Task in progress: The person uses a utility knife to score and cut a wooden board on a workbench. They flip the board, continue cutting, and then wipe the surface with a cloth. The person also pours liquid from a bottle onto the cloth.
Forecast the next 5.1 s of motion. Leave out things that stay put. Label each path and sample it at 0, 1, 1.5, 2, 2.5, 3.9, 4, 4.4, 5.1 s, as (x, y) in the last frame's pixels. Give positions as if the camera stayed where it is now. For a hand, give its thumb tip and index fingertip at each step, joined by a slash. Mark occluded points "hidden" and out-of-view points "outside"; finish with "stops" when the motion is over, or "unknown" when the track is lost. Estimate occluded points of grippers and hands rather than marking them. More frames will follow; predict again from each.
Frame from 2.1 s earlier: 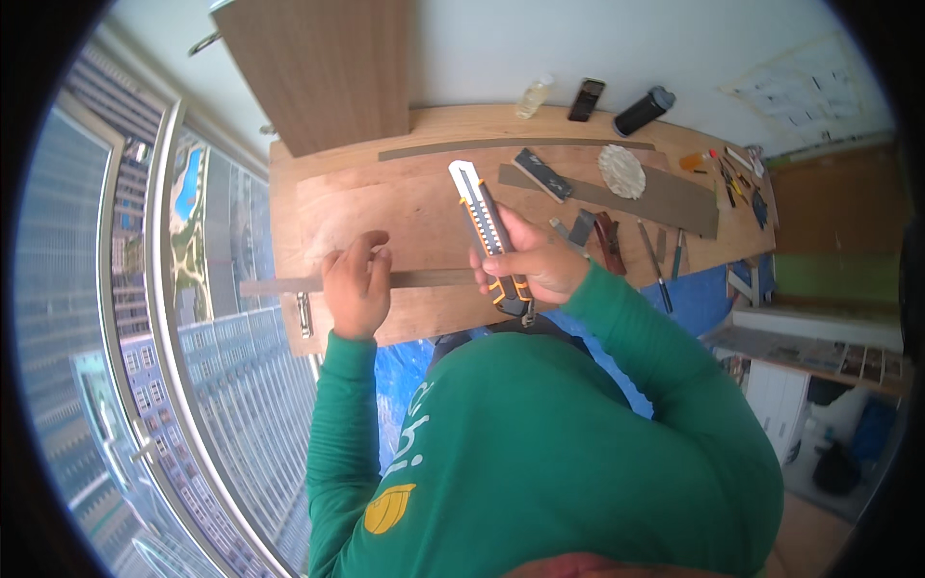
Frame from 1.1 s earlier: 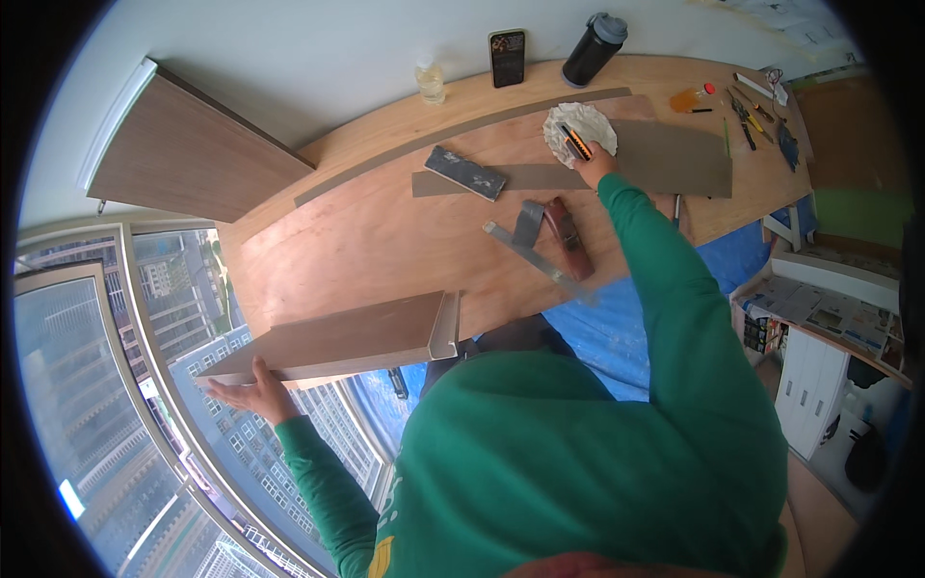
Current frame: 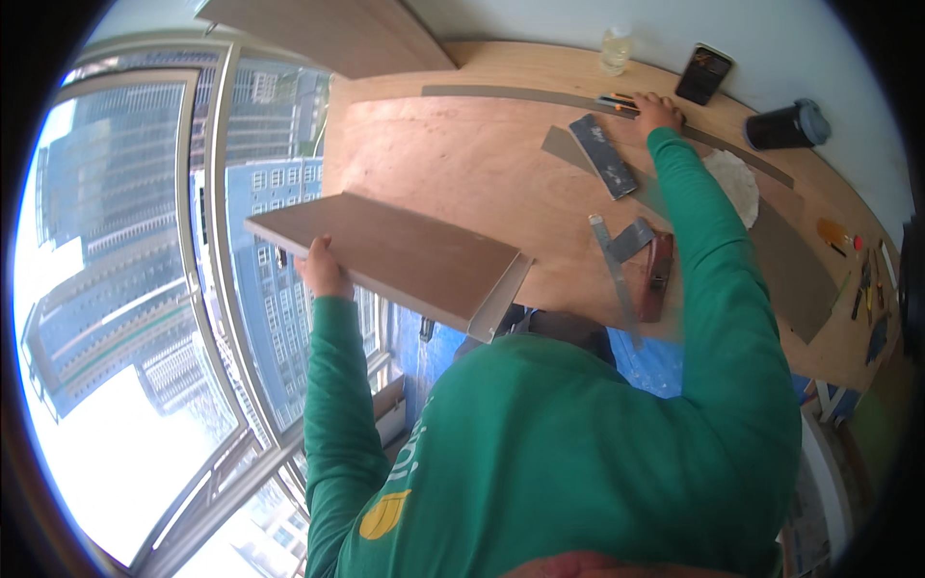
black and orange utility knife: (630, 105) (618, 140) (618, 140) hidden hidden hidden hidden hidden hidden
wooden cabinet door with aluminium handle: (397, 260) (346, 244) (355, 194) (425, 225) (357, 263) (260, 325) (259, 325) (259, 327) (247, 328)
left hand: (324, 238)/(310, 235) (292, 284)/(274, 277) (304, 286)/(337, 245) (440, 235)/(516, 229) (400, 271)/(393, 260) (244, 319)/(230, 322) (244, 320)/(232, 323) (237, 322)/(232, 319) (230, 320)/(224, 317)
right hand: (641, 111)/(635, 96) (494, 214)/(482, 224) (589, 129)/(576, 113) (275, 350)/(348, 293) (241, 270)/(272, 267) (234, 300)/(234, 291) (233, 299)/(235, 290) (231, 298)/(234, 293) (234, 295)/(228, 298)

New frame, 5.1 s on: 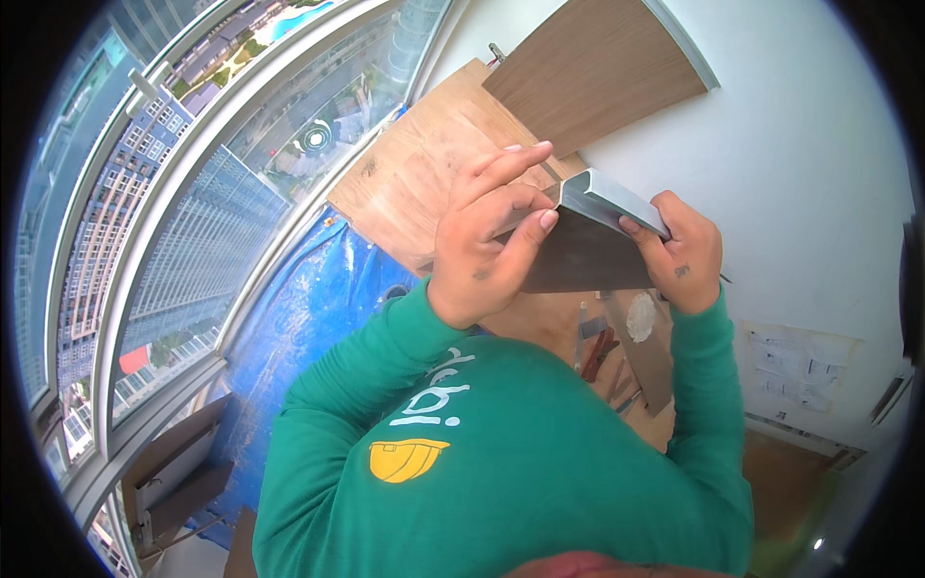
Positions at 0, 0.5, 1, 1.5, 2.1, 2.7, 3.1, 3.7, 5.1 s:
wooden cabinet door with aluminium handle: (578, 253) (565, 247) (560, 241) (556, 242) (556, 251) (567, 245) (564, 244) (569, 249) (565, 241)
left hand: (547, 220)/(547, 208) (538, 206)/(541, 191) (534, 193)/(548, 171) (526, 167)/(549, 184) (553, 203)/(564, 188) (550, 207)/(550, 181) (535, 216)/(531, 192) (559, 205)/(553, 181) (518, 207)/(508, 199)
right hand: (619, 218)/(662, 231) (617, 216)/(658, 229) (617, 211)/(655, 223) (621, 206)/(653, 218) (625, 202)/(660, 216) (625, 195)/(661, 212) stops

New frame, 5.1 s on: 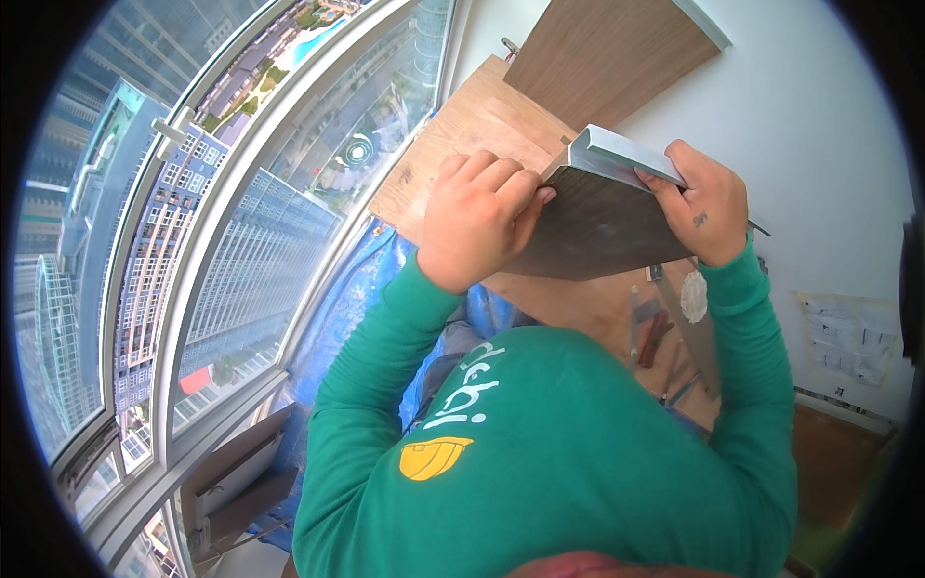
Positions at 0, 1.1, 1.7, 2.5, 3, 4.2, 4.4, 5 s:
wooden cabinet door with aluminium handle: (593, 224) (589, 220) (583, 218) (572, 226) (575, 227) (620, 248) (622, 259) (628, 294)
thin edge banding strip: hidden (477, 222) (422, 328) (359, 339) (376, 325) (548, 390) (571, 404) hidden
left hand: (540, 196)/(528, 189) (474, 192)/(482, 197) (388, 277)/(391, 280) (355, 324)/(354, 324) (363, 329)/(363, 327) (537, 355)/(539, 363) (546, 378)/(541, 378) (488, 320)/(488, 324)
right hand: (643, 169)/(680, 180) (638, 166)/(674, 177) (640, 167)/(678, 179) (648, 161)/(683, 173) (649, 164)/(683, 176) (634, 190)/(653, 171) unknown

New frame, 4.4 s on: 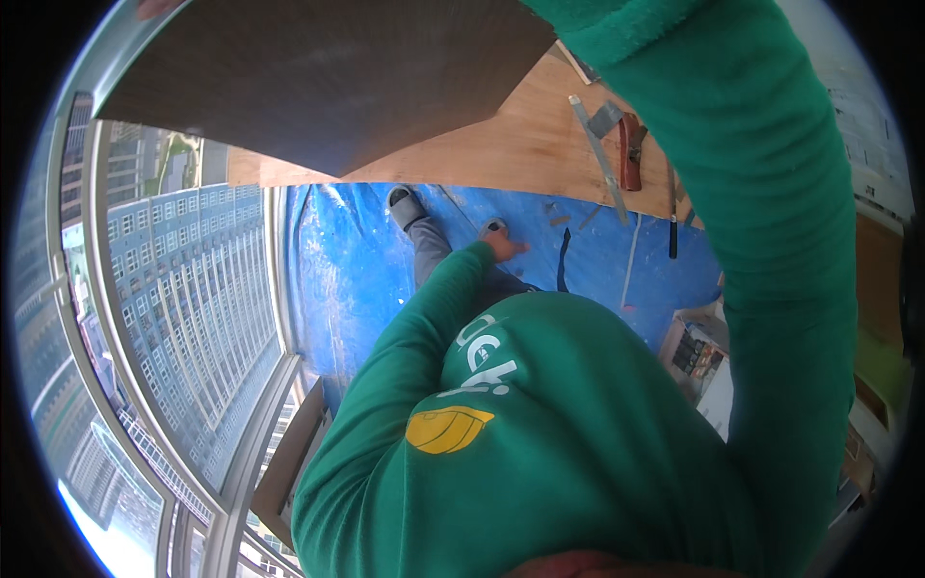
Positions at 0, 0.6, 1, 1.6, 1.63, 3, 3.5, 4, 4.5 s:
wooden cabinet door with aluminium handle: (319, 65) (351, 112) outside outside outside (422, 124) (441, 120) (419, 160) (414, 171)
left hand: (518, 240)/(515, 242) (405, 212)/(412, 215) (454, 168)/(507, 169) (365, 50)/outside (343, 47)/outside (466, 60)/(446, 26) (504, 77)/(492, 40) (501, 119)/(487, 86) (273, 64)/(272, 77)

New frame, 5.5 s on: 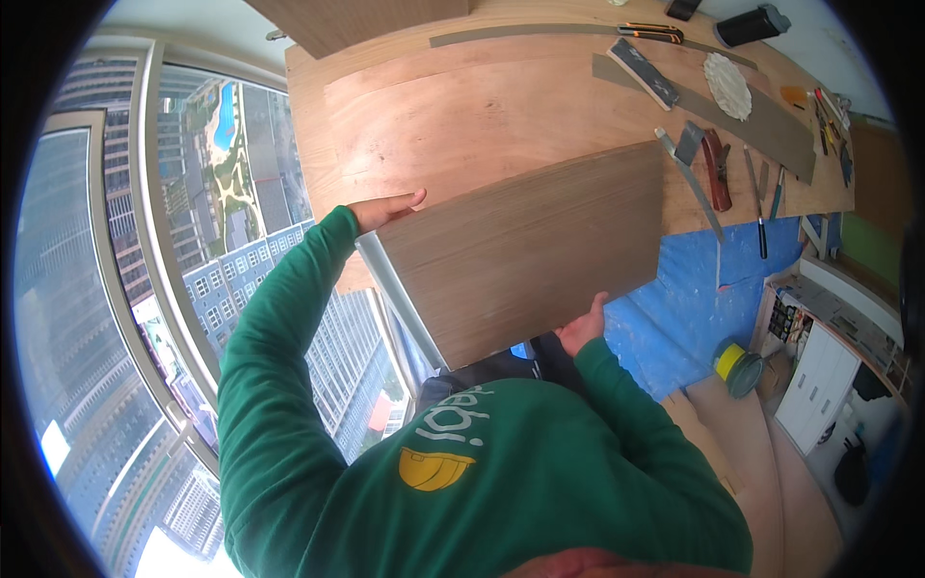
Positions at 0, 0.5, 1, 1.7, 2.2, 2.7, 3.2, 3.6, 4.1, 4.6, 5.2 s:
wooden cabinet door with aluminium handle: (520, 253) (521, 240) (521, 229) (533, 224) (556, 225) (556, 225) (560, 227) (563, 228) (555, 221) (548, 204) (542, 189)
left hand: (424, 189)/(425, 223) (436, 183)/(429, 201) (438, 166)/(414, 139) (575, 106)/(552, 130) (621, 135)/(601, 148) (614, 139)/(587, 155) (599, 132)/(579, 147) (612, 142)/(593, 144) (597, 123)/(584, 92) (585, 86)/(569, 62) (465, 136)/(446, 105)
right hand: (607, 290)/(571, 286) (597, 289)/(560, 283) (593, 285)/(555, 278) (592, 283)/(559, 275) (588, 294)/(555, 283) (591, 302)/(560, 289) (584, 302)/(556, 288) (568, 293)/(548, 289) (567, 282)/(547, 274) (566, 256)/(544, 260) (569, 244)/(537, 270)

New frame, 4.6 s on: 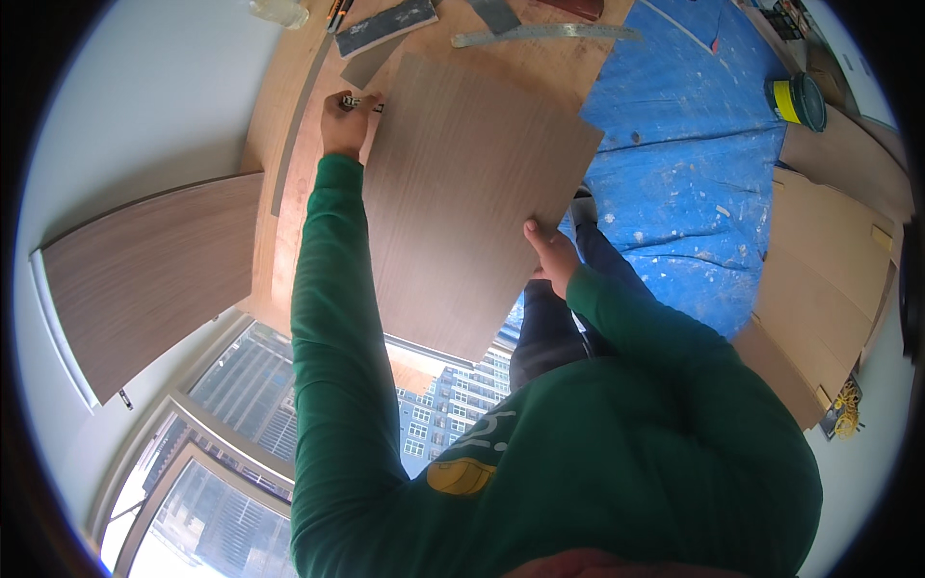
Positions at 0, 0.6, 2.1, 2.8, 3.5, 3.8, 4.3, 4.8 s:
wooden cabinet door with aluminium handle: (470, 202) (450, 201) (441, 212) stops
round white cloth: outside outside outside outside outside (495, 115) (578, 230) (554, 254)
left hand: (374, 95)/(348, 94) (359, 243)/(325, 243) (396, 321)/(416, 323) (591, 200)/(584, 207) (498, 70)/(502, 68) (499, 143)/(487, 131) (598, 273)/(544, 244) (612, 257)/(550, 266)
right hand: (528, 224)/(528, 231) (523, 207)/(532, 243) (618, 117)/(630, 130) outside outside (478, 49)/(449, 45) (267, 25)/outside (256, 20)/(259, 5)

